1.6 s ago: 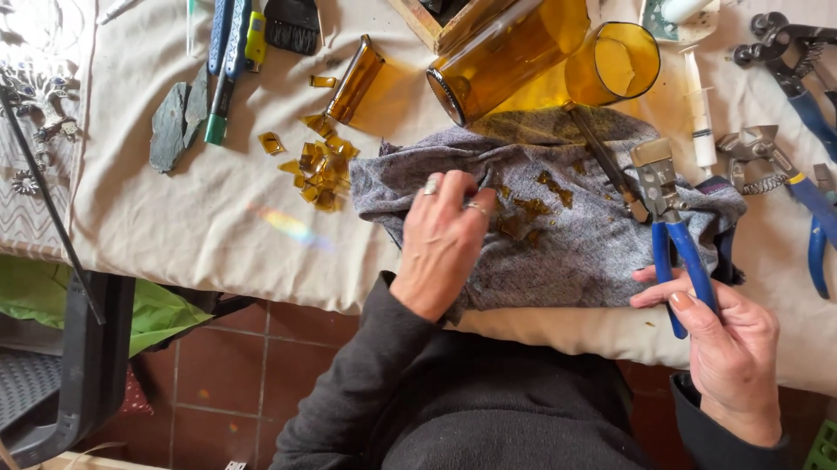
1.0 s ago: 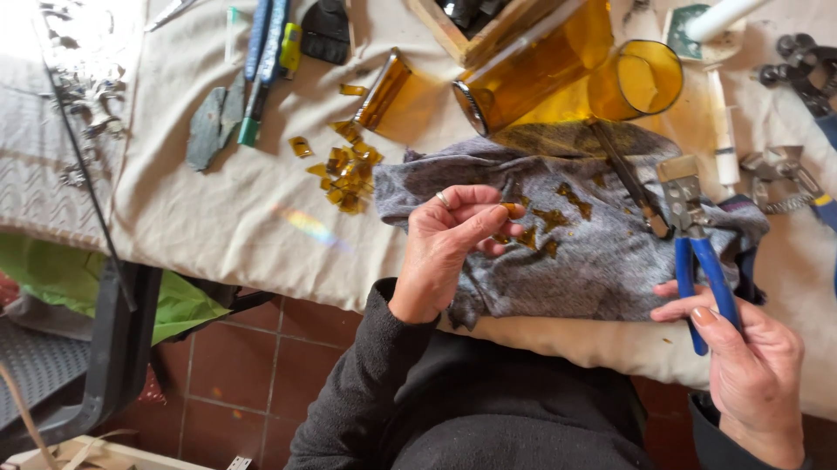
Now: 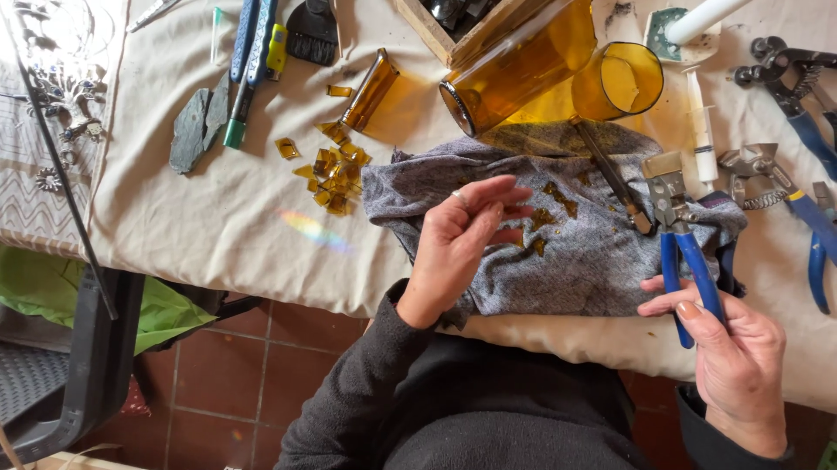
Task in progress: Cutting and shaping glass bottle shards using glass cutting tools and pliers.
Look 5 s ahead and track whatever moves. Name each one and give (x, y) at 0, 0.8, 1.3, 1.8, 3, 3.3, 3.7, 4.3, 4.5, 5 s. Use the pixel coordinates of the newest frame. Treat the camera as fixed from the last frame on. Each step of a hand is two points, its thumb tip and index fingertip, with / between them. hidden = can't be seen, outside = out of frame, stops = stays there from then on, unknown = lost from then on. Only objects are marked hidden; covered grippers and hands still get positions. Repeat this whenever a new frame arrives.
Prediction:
blue-handled running pliers: (676, 235) (677, 235) (674, 236) (679, 238) (681, 238) (682, 241) (760, 254) outside (836, 281) (836, 281)
gray cloth: (560, 235) (560, 235) (560, 235) (560, 235) (560, 235) (560, 235) (560, 235) (559, 245) (556, 239) (548, 215)
pen-style glass cutter: (611, 174) (611, 174) (611, 174) (611, 174) (611, 174) (611, 174) (611, 174) (611, 174) (611, 174) (725, 238)
left hand: (499, 206)/(512, 178) (500, 211)/(510, 220) (487, 208)/(498, 220) (371, 175)/(376, 154) (516, 211)/(525, 217) (510, 209)/(517, 221) (534, 244)/(534, 227) (460, 320)/(477, 303) (485, 322)/(496, 312) (454, 251)/(447, 210)
right hand: (688, 305)/(664, 305) (688, 306)/(664, 307) (684, 305)/(660, 308) (688, 308)/(662, 308) (688, 307)/(665, 308) (689, 307)/(665, 308) (749, 305)/(716, 298) (761, 281)/(782, 291) (636, 224)/(649, 213) (699, 244)/(716, 234)

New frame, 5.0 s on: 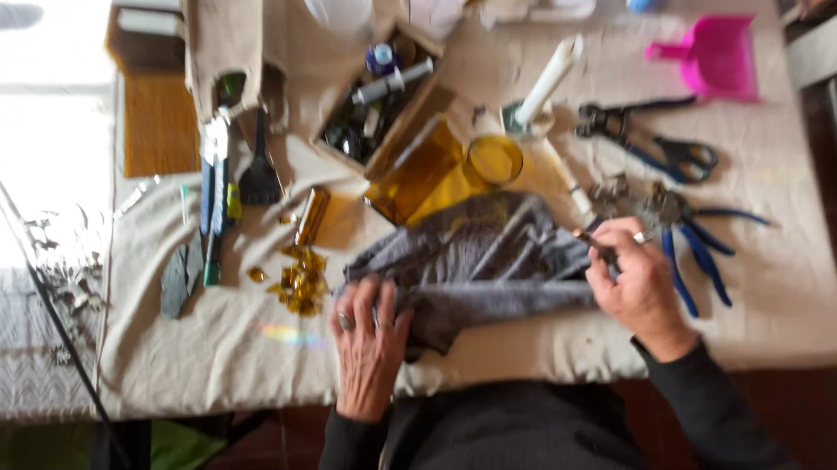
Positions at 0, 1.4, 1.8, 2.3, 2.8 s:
gray cloth: (471, 268) (566, 262) (676, 218) (704, 202) (680, 194)
white paper templates: (432, 13) (432, 13) (432, 13) outside outside
left hand: (409, 318)/(390, 286) (561, 300)/(589, 266) outside outside outside
right hand: (586, 255)/(591, 244) (550, 305)/(575, 233) (706, 262)/(731, 189) (750, 212)/(765, 167) (726, 195)/(747, 153)

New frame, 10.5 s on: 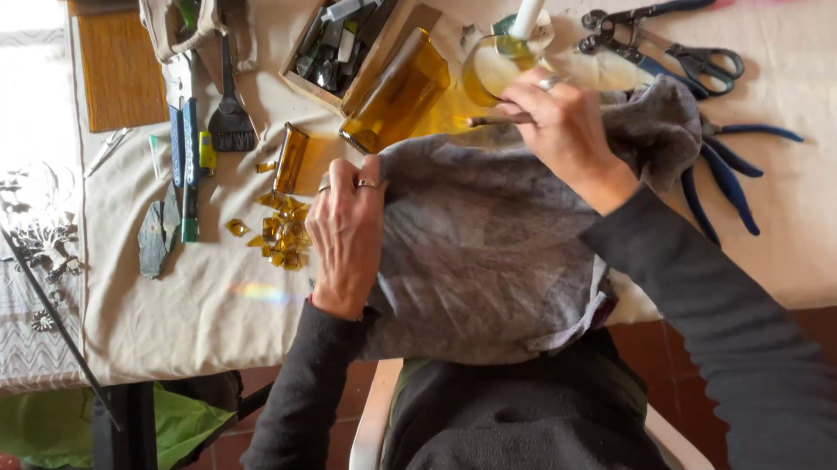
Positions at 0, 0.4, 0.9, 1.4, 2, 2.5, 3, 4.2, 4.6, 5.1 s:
pen-style glass cutter: (504, 119) (580, 204) (581, 185) (523, 162) (674, 204) (608, 264) (587, 267) (754, 201) (763, 196) (691, 190)
amber glass bottle ring: (497, 72) (500, 213) (491, 179) (487, 203) (500, 168) (489, 189) (491, 198) (568, 157) (528, 184) (502, 203)
left hand: (380, 198)/(379, 176) (436, 261)/(407, 217) (435, 224)/(423, 190) (468, 256)/(470, 174) (502, 221)/(470, 153) (479, 214)/(463, 171) (482, 238)/(466, 188) (554, 213)/(519, 157) (526, 225)/(510, 186) (501, 244)/(446, 200)
right hand: (506, 109)/(510, 105) (545, 199)/(537, 202) (521, 194)/(517, 187) (519, 194)/(500, 190) (671, 172)/(612, 178) (585, 243)/(579, 232) (563, 253)/(559, 248) outside/(790, 208) outside/(749, 207) (753, 150)/(672, 198)

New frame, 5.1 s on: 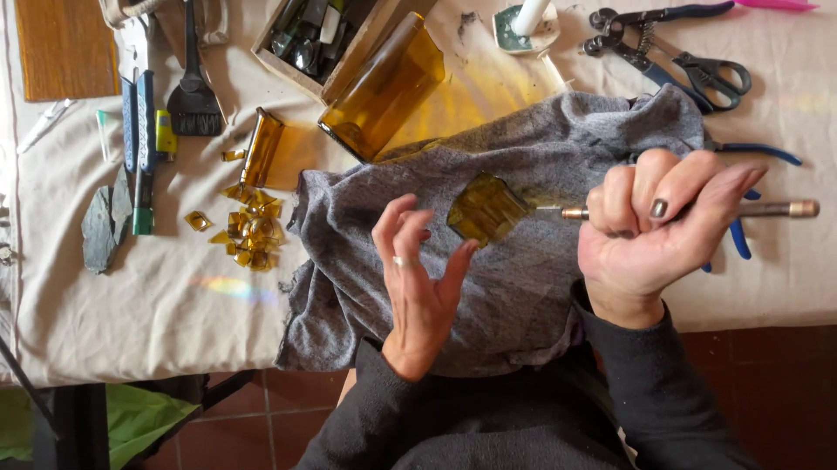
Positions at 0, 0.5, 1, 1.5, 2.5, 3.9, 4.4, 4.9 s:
blue-handled running pliers: (732, 235) (732, 235) (732, 235) (732, 235) (732, 235) (572, 321) (543, 301) (536, 280)
pen-style glass cutter: (687, 210) (606, 188) (582, 174) (576, 180) (530, 195) stops
amber glass bottle ring: (487, 210) (477, 205) (466, 201) (465, 201) (494, 215) (480, 212) stops
left hand: (484, 253)/(427, 205) (479, 249)/(489, 230) (471, 246)/(483, 224) (472, 243)/(483, 221) (476, 248)/(469, 230) (471, 246)/(470, 236) stops
right hand: (759, 175)/(667, 218) (651, 148)/(592, 196) (600, 132)/(568, 186) (580, 140)/(559, 187) (659, 220)/(669, 194) (599, 373)/(596, 394) (569, 358)/(560, 376) (560, 340)/(540, 330)

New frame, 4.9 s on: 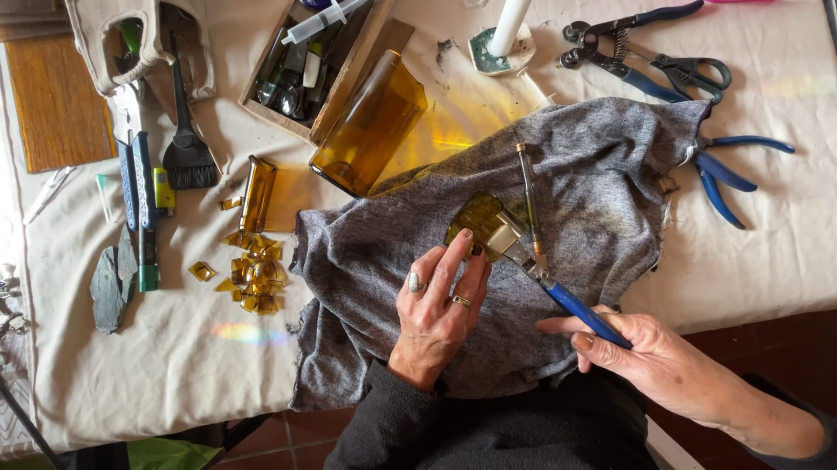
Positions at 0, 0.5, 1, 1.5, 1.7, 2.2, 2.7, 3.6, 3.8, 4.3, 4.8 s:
blue-handled running pliers: (547, 285) (546, 284) (543, 283) (541, 276) (542, 275) (543, 275) (544, 283) (543, 285) (545, 285) (544, 286) (639, 226)
amber glass bottle ring: (481, 225) (485, 224) (485, 222) (484, 223) (486, 223) (487, 223) (487, 222) (488, 224) (488, 224) (488, 224) (467, 234)
left hand: (483, 261)/(477, 253) (482, 262)/(478, 255) (482, 263)/(480, 256) (484, 262)/(483, 256) (485, 262)/(483, 255) (485, 261)/(482, 255) (487, 263)/(484, 257) (488, 261)/(480, 261) (488, 262)/(480, 262) (489, 262)/(481, 262) (469, 269)/(453, 259)
right hand: (578, 343)/(557, 335) (576, 344)/(555, 340) (567, 342)/(550, 331) (562, 328)/(579, 302) (553, 337)/(565, 323) (558, 350)/(579, 334) (582, 343)/(558, 311) (547, 344)/(566, 311) (550, 347)/(566, 306) (561, 338)/(561, 296) (643, 296)/(637, 242)

